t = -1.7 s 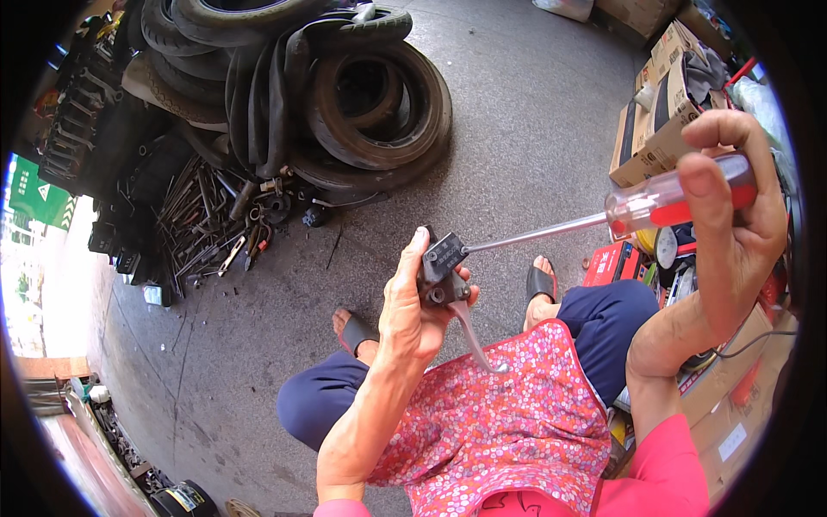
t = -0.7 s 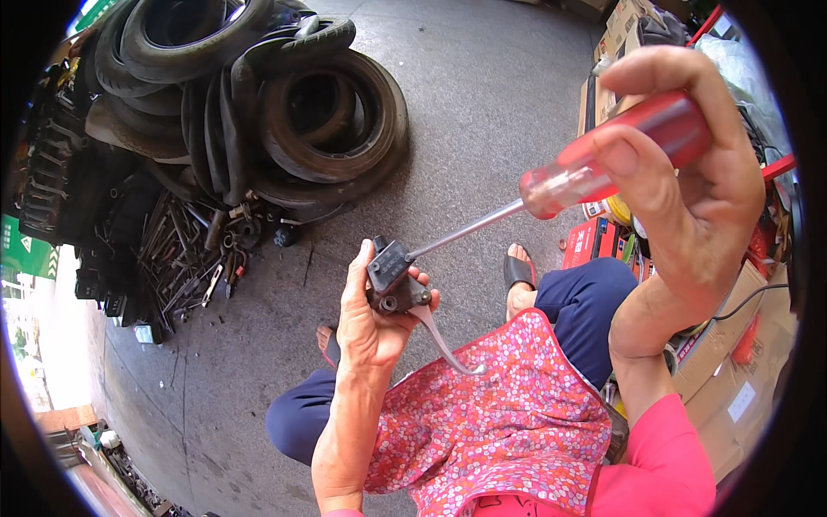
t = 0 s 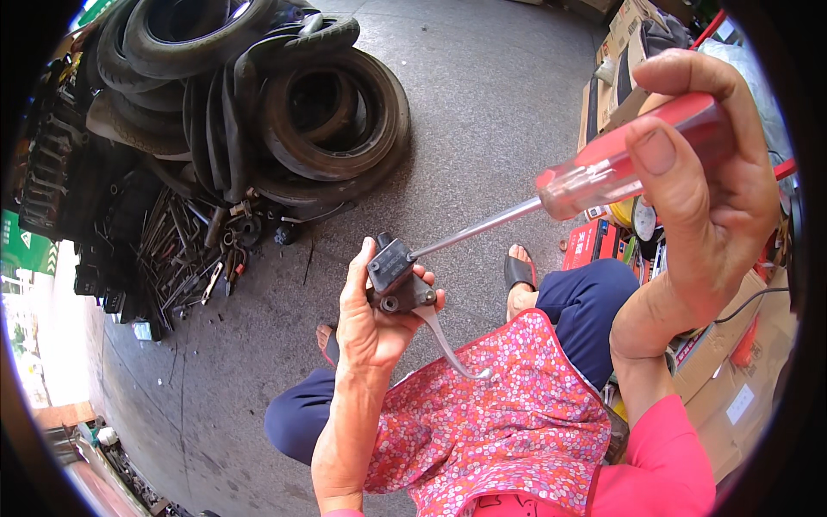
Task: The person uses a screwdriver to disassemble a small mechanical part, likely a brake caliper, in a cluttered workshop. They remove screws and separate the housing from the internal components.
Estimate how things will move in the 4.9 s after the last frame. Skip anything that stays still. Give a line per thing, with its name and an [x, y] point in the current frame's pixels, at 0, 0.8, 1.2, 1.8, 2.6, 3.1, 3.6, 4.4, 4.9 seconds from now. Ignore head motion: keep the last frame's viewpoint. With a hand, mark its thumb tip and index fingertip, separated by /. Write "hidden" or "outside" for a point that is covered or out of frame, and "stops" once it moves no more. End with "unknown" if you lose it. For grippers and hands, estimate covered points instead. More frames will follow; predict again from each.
red-handled screwdriver: [549, 196] [479, 190] [429, 245] [425, 263] [426, 254] [426, 258] [425, 262] [427, 254] [443, 241]
black reservoir cap: [390, 264] [378, 262] [369, 263] [371, 263] [373, 264] [377, 259] [379, 264] [389, 267] [378, 260]
small cap screw: [410, 257] [397, 254] [380, 256] [386, 253] [392, 252] [395, 251] hidden hidden hidden
left hand: [358, 243]/[409, 255] [351, 242]/[392, 251] [343, 240]/[380, 246] [342, 241]/[376, 245] [345, 239]/[380, 245] [348, 240]/[381, 248] [352, 243]/[383, 248] [361, 239]/[393, 246] [352, 238]/[386, 247]
right hand: [646, 132]/[647, 77] [415, 200]/[429, 194] [387, 262]/[400, 245] [396, 260]/[397, 247] [392, 256]/[396, 238] [402, 257]/[406, 246] [392, 263]/[396, 245] [390, 247]/[388, 234] [403, 255]/[410, 243]

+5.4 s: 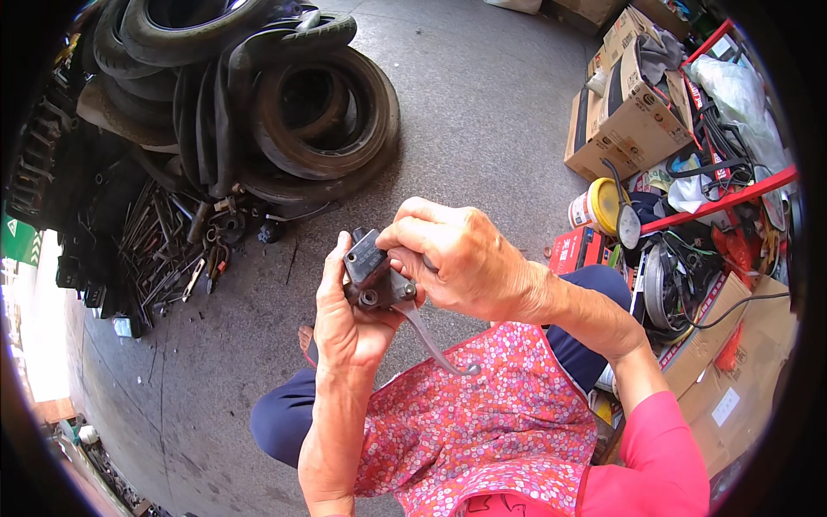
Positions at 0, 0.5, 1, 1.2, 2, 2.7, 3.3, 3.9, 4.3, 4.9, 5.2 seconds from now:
red-handled screwdriver: [428, 264] [465, 238] [462, 269] [461, 268] hidden hidden [464, 277] [467, 238] [424, 273] [440, 265] [445, 273]
brake master cylinder with silver lever: [384, 288] [352, 305] [354, 314] [358, 317] [413, 313] [404, 298] [372, 315] [375, 301] [379, 294] [381, 283] [380, 285]
black reservoir cap: [364, 256] [327, 281] [332, 312] [336, 312] [401, 289] [396, 271] [345, 288] [357, 264] [353, 253] [351, 242] [350, 239]
left hand: [336, 233]/[374, 244] [297, 264]/[345, 267] [300, 287]/[354, 287] [303, 289]/[354, 286] [377, 256]/[416, 261] [369, 256]/[394, 261] [321, 286]/[379, 280] [324, 271]/[378, 280] [321, 256]/[375, 251] [321, 251]/[374, 248] [309, 253]/[376, 244]
right hand: [395, 254]/[391, 241] [417, 242]/[416, 242] [424, 278]/[422, 274] [425, 275]/[422, 270] [409, 319]/[382, 271] [399, 276]/[389, 228] [456, 273]/[457, 288] [458, 241]/[459, 242] [398, 279]/[391, 256] [405, 269]/[406, 237] [410, 273]/[410, 240]

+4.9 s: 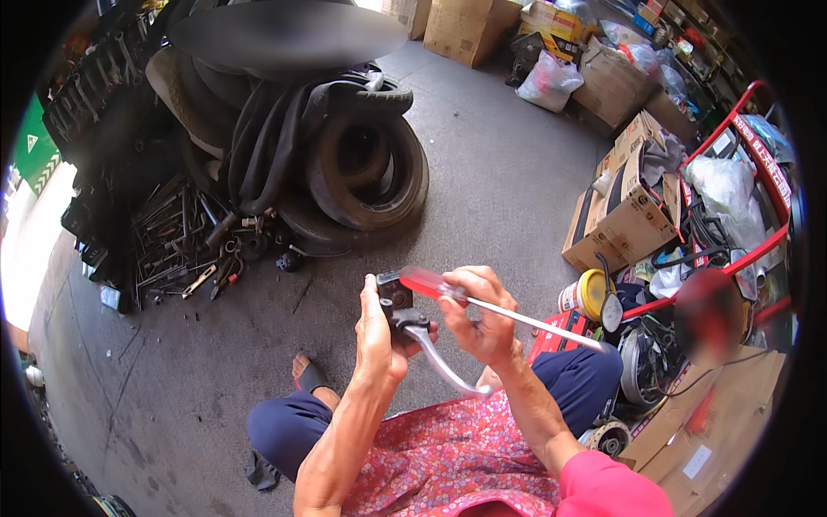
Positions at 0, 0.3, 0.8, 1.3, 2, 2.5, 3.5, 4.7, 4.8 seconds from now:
red-handled screwdriver: [470, 300] [473, 306] [533, 243] [495, 214] [485, 244] [477, 328] [530, 243] [479, 242] [482, 240]
brake master cylinder with silver lever: [404, 317] [407, 316] [418, 322] [425, 341] [436, 360] [412, 319] [424, 311] [430, 331] [430, 333]
black reservoir cap: [388, 278] [391, 273] [419, 280] [437, 311] [453, 345] [414, 277] [427, 270] [454, 262] [457, 260]
left hand: [362, 278]/[403, 288] [357, 275]/[408, 284] [363, 269]/[427, 294] [387, 275]/[438, 304] [412, 292]/[455, 326] [372, 274]/[412, 283] [392, 274]/[429, 287] [406, 283]/[439, 313] [407, 288]/[440, 309]
right hand: [442, 301]/[450, 274] [445, 303]/[454, 277] [536, 230]/[508, 249] [489, 201]/[472, 236] [480, 231]/[472, 270] [445, 336]/[458, 298] [495, 244]/[502, 227] [469, 253]/[462, 287] [471, 248]/[459, 280]

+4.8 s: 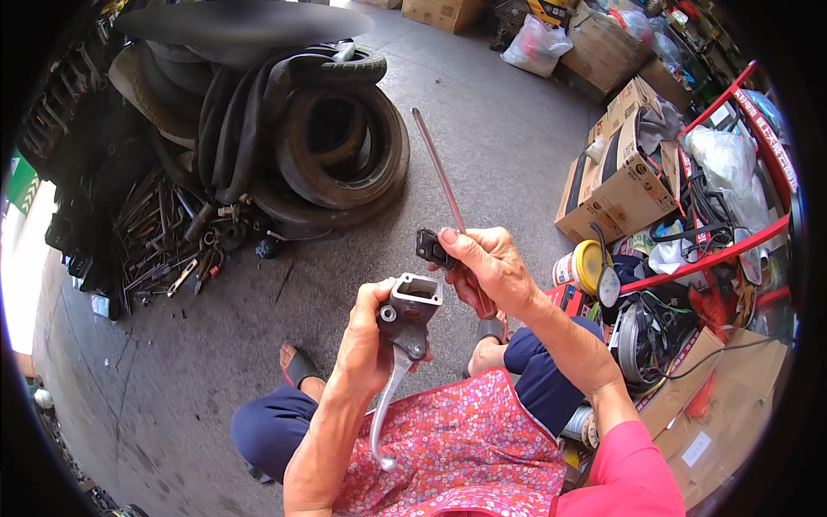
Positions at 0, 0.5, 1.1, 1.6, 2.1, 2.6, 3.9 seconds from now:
red-handled screwdriver: [460, 224] [473, 244] [480, 259] [468, 279] [471, 273] [484, 262] [463, 272]
brake master cylinder with silver lever: [407, 330] [420, 363] [417, 388] [410, 381] [417, 371] [416, 368] [414, 362]
black reservoir cap: [433, 248] [447, 252] [453, 275] [441, 295] [443, 289] [453, 280] [439, 289]
left hand: [379, 281]/[418, 302] [393, 327]/[439, 318] [396, 352]/[429, 346] [384, 346]/[415, 350] [391, 346]/[419, 342] [393, 344]/[415, 336] [385, 337]/[410, 330]
right hand: [448, 234]/[437, 270] [463, 238]/[438, 265] [470, 261]/[452, 286] [457, 284]/[446, 304] [460, 279]/[449, 298] [469, 266]/[457, 282] [454, 270]/[441, 286]

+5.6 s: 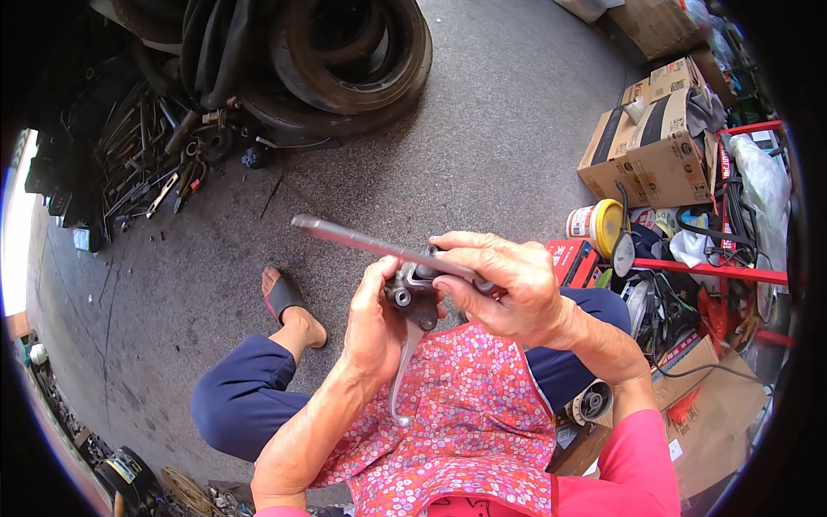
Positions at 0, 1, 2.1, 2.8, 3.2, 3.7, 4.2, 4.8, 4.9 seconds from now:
red-handled screwdriver: [433, 264] [432, 293] [430, 281] [473, 231] [465, 232] [471, 254] [487, 182] [417, 233] [419, 232]
brake master cylinder with silver lever: [416, 301] [418, 306] [420, 300] [421, 284] [411, 284] [410, 295] [328, 255] [318, 277] [324, 269]
black reservoir cap: [429, 265] [419, 271] [421, 263] [420, 252] [421, 313] [414, 327] [305, 225] [283, 278] [290, 275]
left hand: [387, 252]/[421, 259] [391, 256]/[421, 263] [395, 245]/[426, 262] [408, 257]/[409, 238] [432, 324]/[400, 238] [434, 340]/[397, 247] [266, 229]/[318, 213] [258, 268]/[309, 252] [271, 260]/[311, 249]
right hand: [445, 281]/[446, 254] [448, 290]/[443, 261] [449, 283]/[442, 256] [442, 262]/[446, 255] [440, 315]/[432, 245] [433, 339]/[426, 244] [461, 189]/[464, 201] [407, 237]/[415, 239] [406, 237]/[414, 238]

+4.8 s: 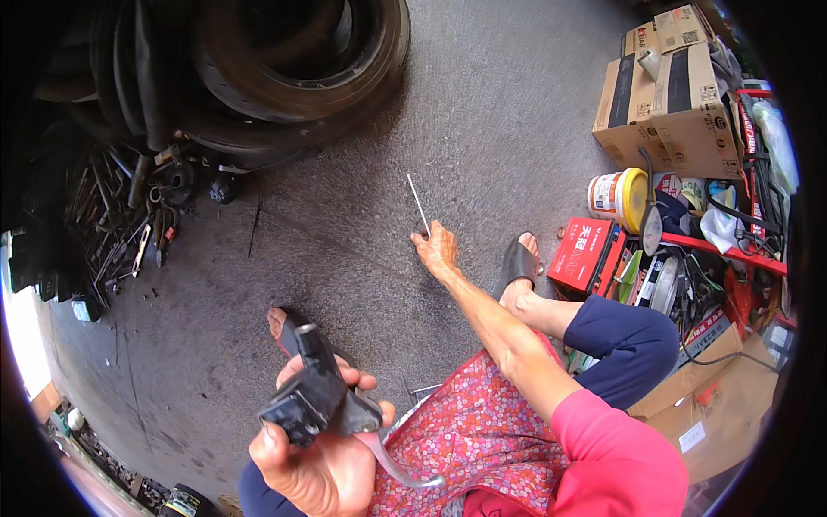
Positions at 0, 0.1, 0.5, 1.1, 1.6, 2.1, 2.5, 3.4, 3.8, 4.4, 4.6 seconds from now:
red-handled screwdriver: [426, 227] [428, 226] [421, 216] [480, 181] [548, 297] [485, 304] [585, 275] outside hidden hidden hidden
brake master cylinder with silver lever: [331, 403] [336, 390] [339, 385] [405, 392] [415, 364] [432, 347] [440, 359] [399, 312] outside hidden hidden
black reservoir cap: [292, 416] [298, 411] [311, 397] [372, 356] [397, 329] [421, 308] [432, 315] [404, 284] hidden hidden hidden
left hand: [261, 428]/[310, 358] [271, 418]/[311, 350] [279, 401]/[317, 341] [373, 380]/[400, 340] [322, 326]/[417, 314] [351, 306]/[437, 295] [359, 316]/[445, 308] [354, 286]/[385, 258] outside/[222, 514] unknown
right hand: [416, 235]/[424, 234] [415, 234]/[424, 234] [415, 220]/[423, 220] [461, 202]/[459, 204] [488, 352]/[473, 330] [490, 336]/[478, 313] [544, 313]/[525, 306] [439, 274]/[425, 205] unknown

